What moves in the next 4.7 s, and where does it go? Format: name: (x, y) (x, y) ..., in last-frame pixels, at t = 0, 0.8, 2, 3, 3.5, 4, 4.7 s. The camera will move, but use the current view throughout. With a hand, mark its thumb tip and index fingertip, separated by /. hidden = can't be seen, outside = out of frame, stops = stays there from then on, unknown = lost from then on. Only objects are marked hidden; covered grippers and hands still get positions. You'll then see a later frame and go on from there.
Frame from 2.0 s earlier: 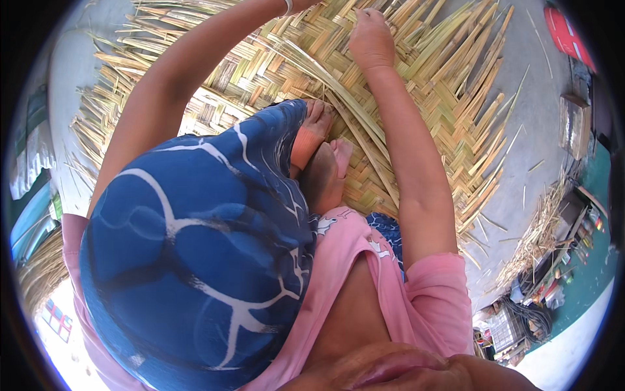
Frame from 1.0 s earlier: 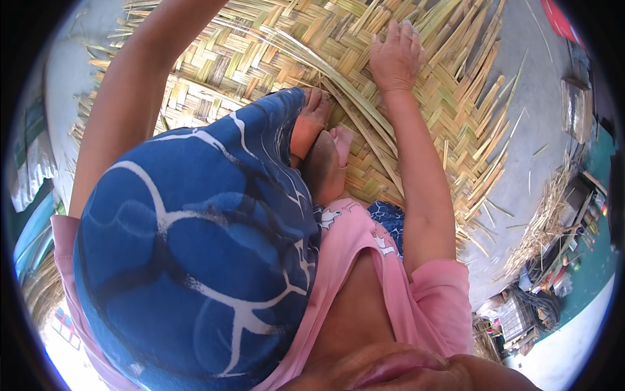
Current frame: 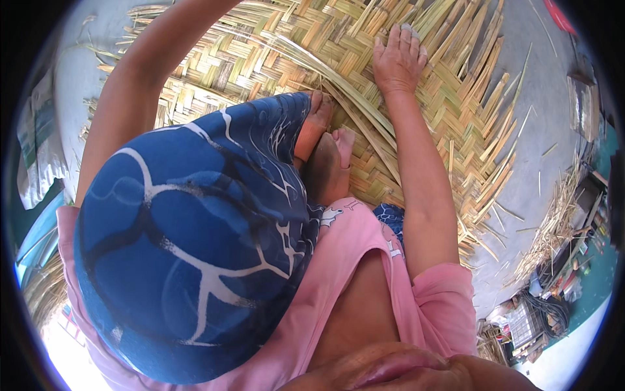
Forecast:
long flat reed strip: (322, 66) (322, 66) (322, 66) (322, 66) (379, 112) (371, 109) (387, 55)
left hand: outside (338, 5)/outside (355, 14)/(362, 9) (345, 91)/(352, 82) (348, 79)/(337, 69) (337, 87)/(334, 81) (355, 35)/(331, 24)
right hand: (375, 41)/(397, 25) (365, 40)/(398, 26) (358, 35)/(400, 24) (403, 152)/(413, 143) (417, 156)/(414, 151) (427, 151)/(416, 145) (451, 97)/(443, 88)

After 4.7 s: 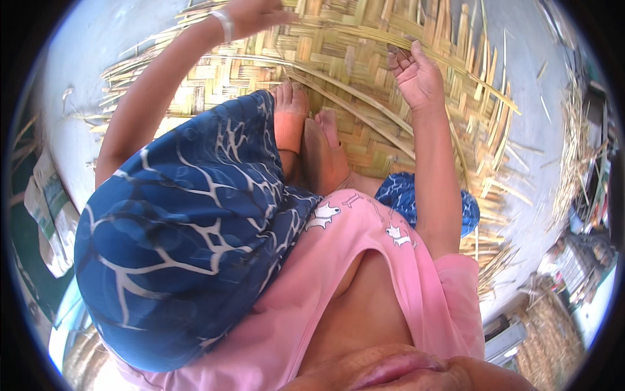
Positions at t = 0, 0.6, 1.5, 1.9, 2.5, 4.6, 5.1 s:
long flat reed strip: (337, 28) (273, 20) (267, 19) (274, 12) (282, 6) outside outside
left hand: (295, 21)/(273, 22) outside outside outside outside outside outside
right hand: (414, 42)/(404, 37) outside outside outside outside outside (396, 11)/(394, 7)

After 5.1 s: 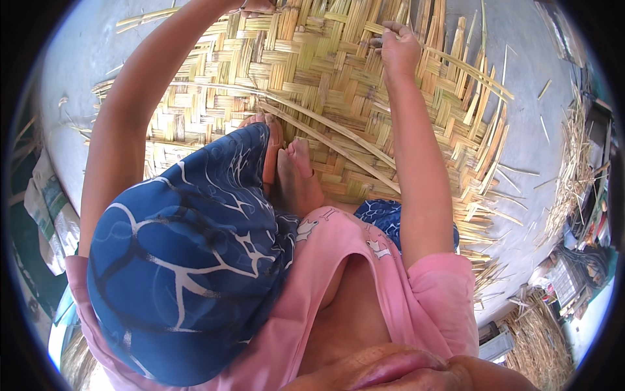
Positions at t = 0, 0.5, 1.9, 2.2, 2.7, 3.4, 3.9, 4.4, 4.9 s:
long flat reed strip: (317, 13) (378, 29) (387, 35) (385, 37) (384, 39) (384, 39) (384, 39) (395, 25) (388, 39)
left hand: (269, 12)/(265, 9) (370, 30)/(381, 22) (381, 13)/(371, 15) (380, 14)/(374, 19) (381, 13)/(373, 15) (381, 16)/(373, 19) (374, 12)/(371, 17) (384, 28)/(374, 28) (377, 40)/(374, 35)
right hand: (385, 29)/(384, 24) (450, 48)/(436, 43) (411, 10)/(409, 15) (407, 15)/(404, 18) (406, 14)/(410, 14) (415, 23)/(416, 19) (416, 18)/(410, 14) (434, 18)/(431, 12) (432, 44)/(434, 42)

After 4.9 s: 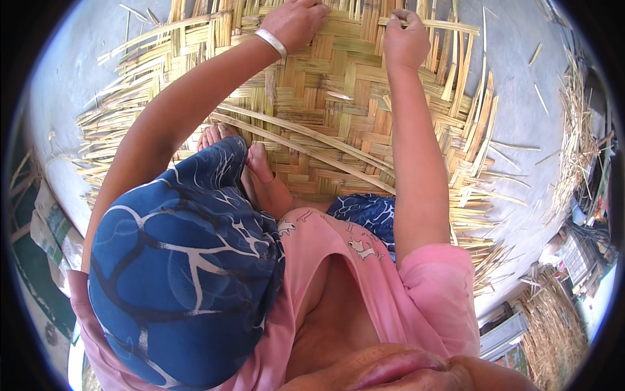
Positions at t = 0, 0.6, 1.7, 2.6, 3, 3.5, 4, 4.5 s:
long flat reed strip: (337, 20) (365, 22) hidden hidden hidden hidden hidden hidden
short yellow-green reed strip: hidden hidden hidden hidden hidden outside (210, 10) (185, 6)
left hand: (327, 23)/(325, 19) (343, 38)/(347, 34) (403, 10)/(384, 9) (384, 15)/(382, 11) (289, 8)/(293, 2) (143, 42)/(148, 43) (166, 20)/(177, 17) (177, 6)/(190, 0)
right hand: (393, 17)/(396, 14) (421, 34)/(422, 26) (409, 12)/(406, 0) (411, 14)/(422, 7) (398, 19)/(404, 3) (408, 25)/(424, 14) (251, 2)/outside (212, 14)/(226, 7)

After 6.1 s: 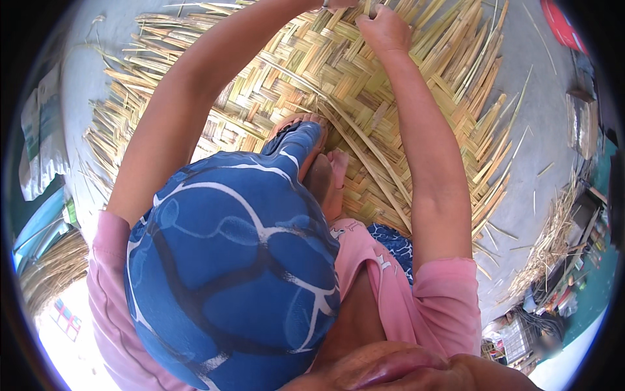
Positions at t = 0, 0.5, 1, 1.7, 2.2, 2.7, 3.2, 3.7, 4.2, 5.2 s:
short yellow-green reed strip: (369, 7) (358, 5) (327, 13) (340, 26) hidden hidden hidden hidden hidden hidden
long thin pale reed strip: (330, 101) (330, 101) (330, 101) (330, 101) (330, 101) (330, 101) (330, 101) (330, 101) (330, 101) (352, 115)
left hand: (358, 6)/(352, 4) (341, 5)/(339, 3) outside (290, 7)/outside (298, 7)/outside (309, 6)/outside (299, 9)/(289, 7) (307, 46)/(310, 32) (290, 88)/(297, 77) (283, 54)/(291, 41)
right hand: (366, 18)/(372, 16) (354, 14)/(362, 13) (331, 16)/(331, 11) (342, 36)/(343, 23) (328, 48)/(351, 22) (330, 43)/(349, 22) (402, 71)/(425, 61) (395, 91)/(420, 75) (376, 165)/(388, 153) (380, 150)/(386, 150)

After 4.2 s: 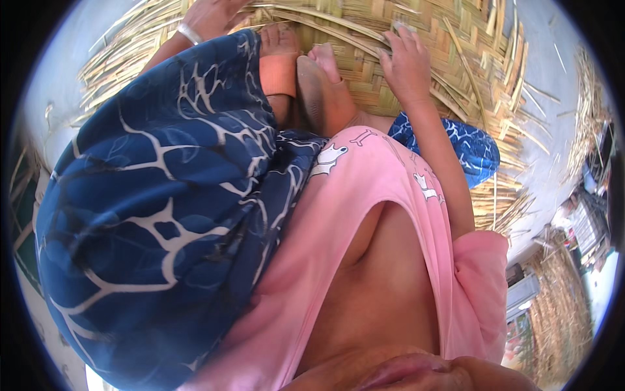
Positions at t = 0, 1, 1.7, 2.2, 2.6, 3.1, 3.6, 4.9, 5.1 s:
long thin pale reed strip: (322, 17) (331, 12) (304, 1) stops
wide greenish reed strip: hidden hidden hidden hidden hidden (343, 19) (332, 16) (342, 30) (354, 29)
left hand: (246, 14)/(249, 2) outside (192, 65)/(186, 48) (209, 83)/(194, 64) (161, 49)/(156, 47) (315, 25)/(316, 9) (283, 25)/(279, 14) (315, 26)/(305, 25) (337, 26)/(315, 18)
right hand: (378, 50)/(386, 32) (373, 30)/(383, 32) (458, 55)/(462, 54) (464, 65)/(468, 60) (442, 49)/(449, 39) (377, 6)/(362, 9) (391, 13)/(378, 11) (392, 38)/(381, 18) (404, 31)/(391, 20)

